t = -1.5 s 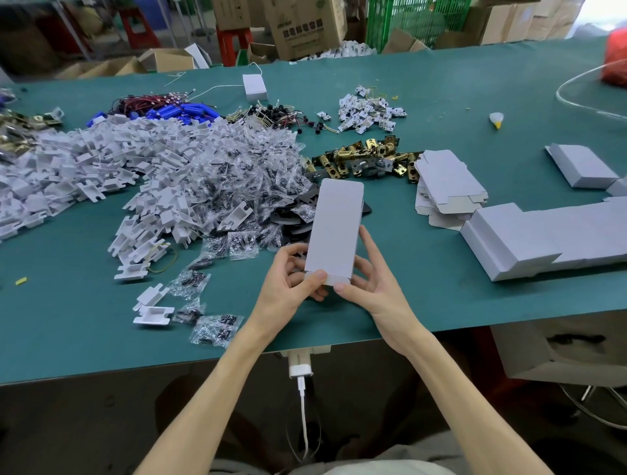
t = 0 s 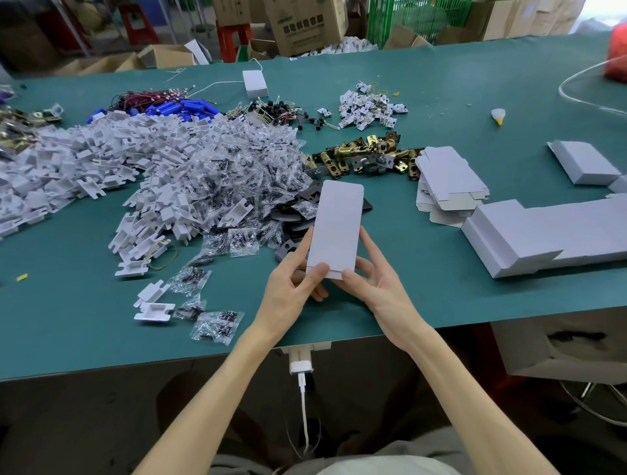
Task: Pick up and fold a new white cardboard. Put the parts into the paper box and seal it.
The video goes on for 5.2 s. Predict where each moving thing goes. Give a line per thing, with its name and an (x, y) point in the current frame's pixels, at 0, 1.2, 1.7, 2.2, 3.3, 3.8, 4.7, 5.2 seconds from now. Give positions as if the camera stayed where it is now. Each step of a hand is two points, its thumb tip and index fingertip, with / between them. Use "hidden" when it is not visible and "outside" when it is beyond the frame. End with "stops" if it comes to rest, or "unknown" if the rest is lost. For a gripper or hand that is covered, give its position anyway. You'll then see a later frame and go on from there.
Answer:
white paper box: (335, 231) (330, 231) (331, 232) (336, 239) (332, 261) (329, 250) stops
left hand: (327, 263)/(312, 227) (342, 279)/(314, 231) (339, 271)/(317, 237) (343, 282)/(329, 247) (340, 279)/(329, 257) (302, 250)/(318, 261) (319, 267)/(317, 252) (318, 262)/(315, 246)
right hand: (341, 270)/(357, 226) (342, 267)/(358, 232) (340, 270)/(338, 258) (340, 268)/(338, 261) (328, 291)/(339, 276) (341, 270)/(346, 244) (351, 237)/(347, 230) (355, 163)/(365, 141)

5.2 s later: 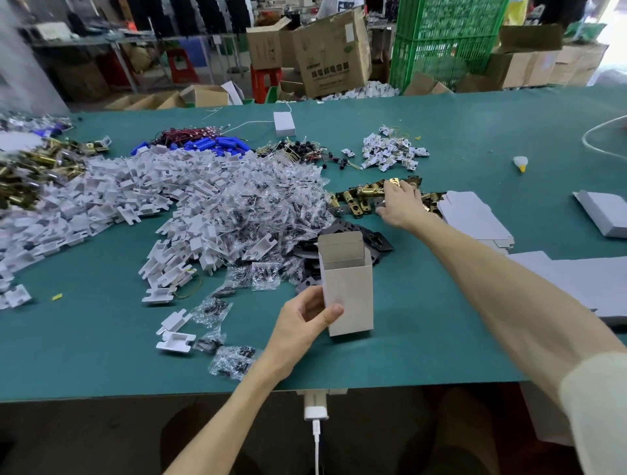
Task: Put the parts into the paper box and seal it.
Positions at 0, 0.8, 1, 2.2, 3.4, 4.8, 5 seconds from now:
white paper box: (348, 292) (347, 291) (346, 290) (346, 296) (345, 295) (329, 289) (333, 290)
left hand: (340, 304)/(336, 286) (340, 302)/(337, 288) (339, 303)/(335, 287) (340, 307)/(338, 286) (337, 302)/(335, 284) (316, 288)/(321, 286) (320, 289)/(321, 280)
right hand: (378, 204)/(388, 184) (387, 200)/(383, 198) (373, 183)/(378, 188) (338, 268)/(339, 262) (349, 258)/(331, 265) (340, 242)/(343, 231) (336, 237)/(339, 230)

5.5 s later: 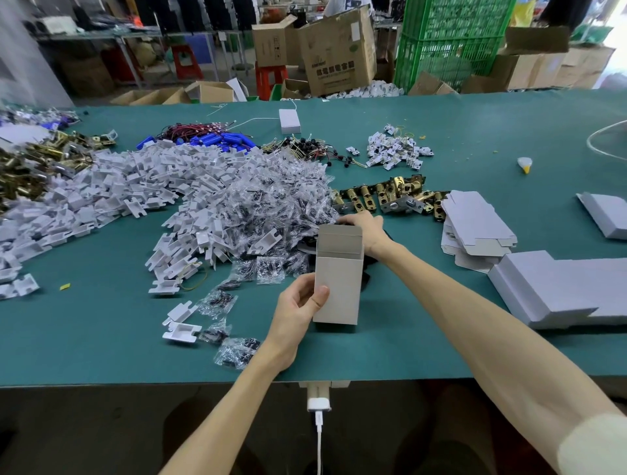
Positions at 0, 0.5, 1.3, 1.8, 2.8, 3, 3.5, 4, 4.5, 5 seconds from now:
black strike plate: hidden hidden hidden hidden hidden hidden (364, 236) (367, 222) (333, 231) (330, 249)
right hand: (337, 232)/(336, 223) (276, 214)/(269, 208) (269, 229)/(267, 229) (348, 223)/(342, 229) (356, 212)/(358, 218) (356, 244)/(357, 232) (370, 234)/(366, 234) (372, 215)/(368, 217) (344, 222)/(331, 207) (335, 239)/(335, 242)

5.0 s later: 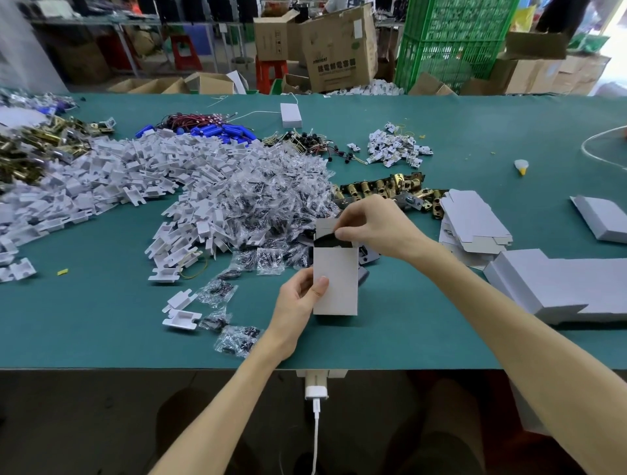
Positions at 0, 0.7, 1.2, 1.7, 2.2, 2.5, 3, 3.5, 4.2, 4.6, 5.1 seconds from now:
small clear bag of screws: (270, 261) (270, 261) (270, 261) (270, 252) (269, 243) (336, 223) hidden hidden hidden hidden hidden
left hand: (325, 276)/(326, 270) (327, 277)/(329, 273) (327, 277)/(328, 273) (313, 285)/(316, 269) (328, 279)/(327, 274) (327, 280)/(328, 273) (329, 278)/(325, 263) (330, 279)/(313, 240) (336, 261)/(336, 251) (322, 241)/(334, 248) (325, 252)/(334, 244)
right hand: (337, 231)/(337, 234) (334, 250)/(343, 256) (309, 226)/(309, 223) (276, 253)/(263, 244) (267, 235)/(270, 231) (339, 221)/(341, 215) (341, 241)/(363, 253) (348, 258)/(348, 247) (346, 264)/(345, 247) (355, 257)/(348, 254) (354, 258)/(355, 254)

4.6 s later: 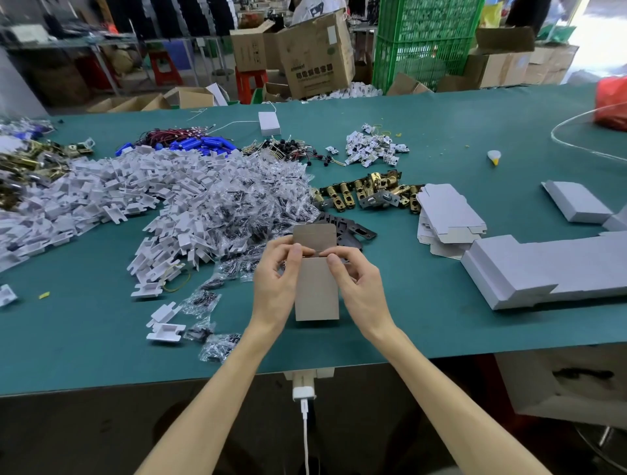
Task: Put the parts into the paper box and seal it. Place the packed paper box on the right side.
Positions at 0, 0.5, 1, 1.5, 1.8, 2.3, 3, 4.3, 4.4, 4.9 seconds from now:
white paper box: (316, 284) (316, 287) (316, 288) (316, 288) (317, 288) (317, 290) (317, 290) (353, 286) (370, 283) (392, 290)
left hand: (298, 244)/(310, 250) (302, 254)/(309, 246) (299, 249)/(311, 251) (307, 253)/(313, 251) (308, 252)/(315, 251) (306, 257)/(314, 252) (315, 263)/(314, 250) (322, 300)/(329, 286) (333, 313)/(344, 299) (321, 296)/(333, 284)
right hand: (331, 257)/(324, 255) (329, 257)/(330, 253) (332, 257)/(330, 253) (329, 252)/(327, 253) (327, 249)/(323, 250) (333, 258)/(324, 251) (326, 267)/(324, 248) (369, 254)/(361, 250) (392, 253)/(383, 249) (322, 266)/(327, 248)

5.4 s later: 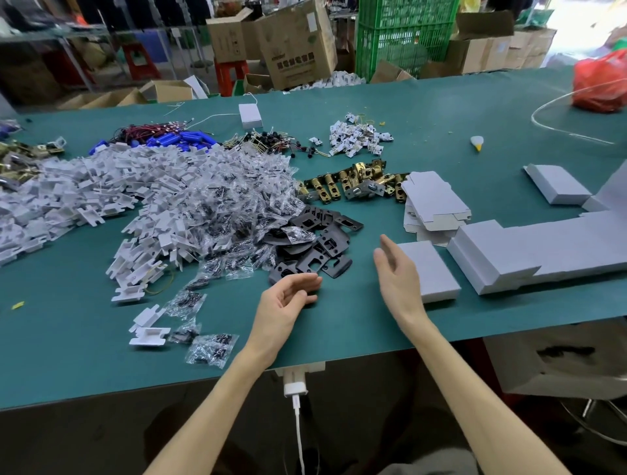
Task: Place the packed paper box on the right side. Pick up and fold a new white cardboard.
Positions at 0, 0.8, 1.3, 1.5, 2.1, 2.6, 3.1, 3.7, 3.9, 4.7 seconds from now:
white paper box: (429, 271) (453, 265) (440, 262) (439, 263) (430, 268) (484, 230) (485, 231) (496, 235) stops
flat white cardboard blank: (435, 200) (435, 200) (435, 200) (435, 200) (435, 200) (435, 200) (435, 200) (435, 196) (432, 193) (322, 253)
left hand: (303, 293)/(315, 278) (301, 295)/(316, 281) (305, 294)/(320, 283) (304, 293)/(319, 283) (305, 293)/(319, 284) (304, 293)/(319, 284) (303, 293)/(319, 284) (302, 294)/(319, 285) (302, 294)/(319, 285) (308, 275)/(318, 268)
right hand: (377, 249)/(383, 234) (396, 251)/(406, 230) (418, 265)/(435, 236) (417, 268)/(428, 239) (419, 280)/(422, 252) (467, 238)/(479, 213) (462, 236)/(471, 206) (422, 233)/(419, 207) (427, 226)/(413, 219) (374, 244)/(358, 234)

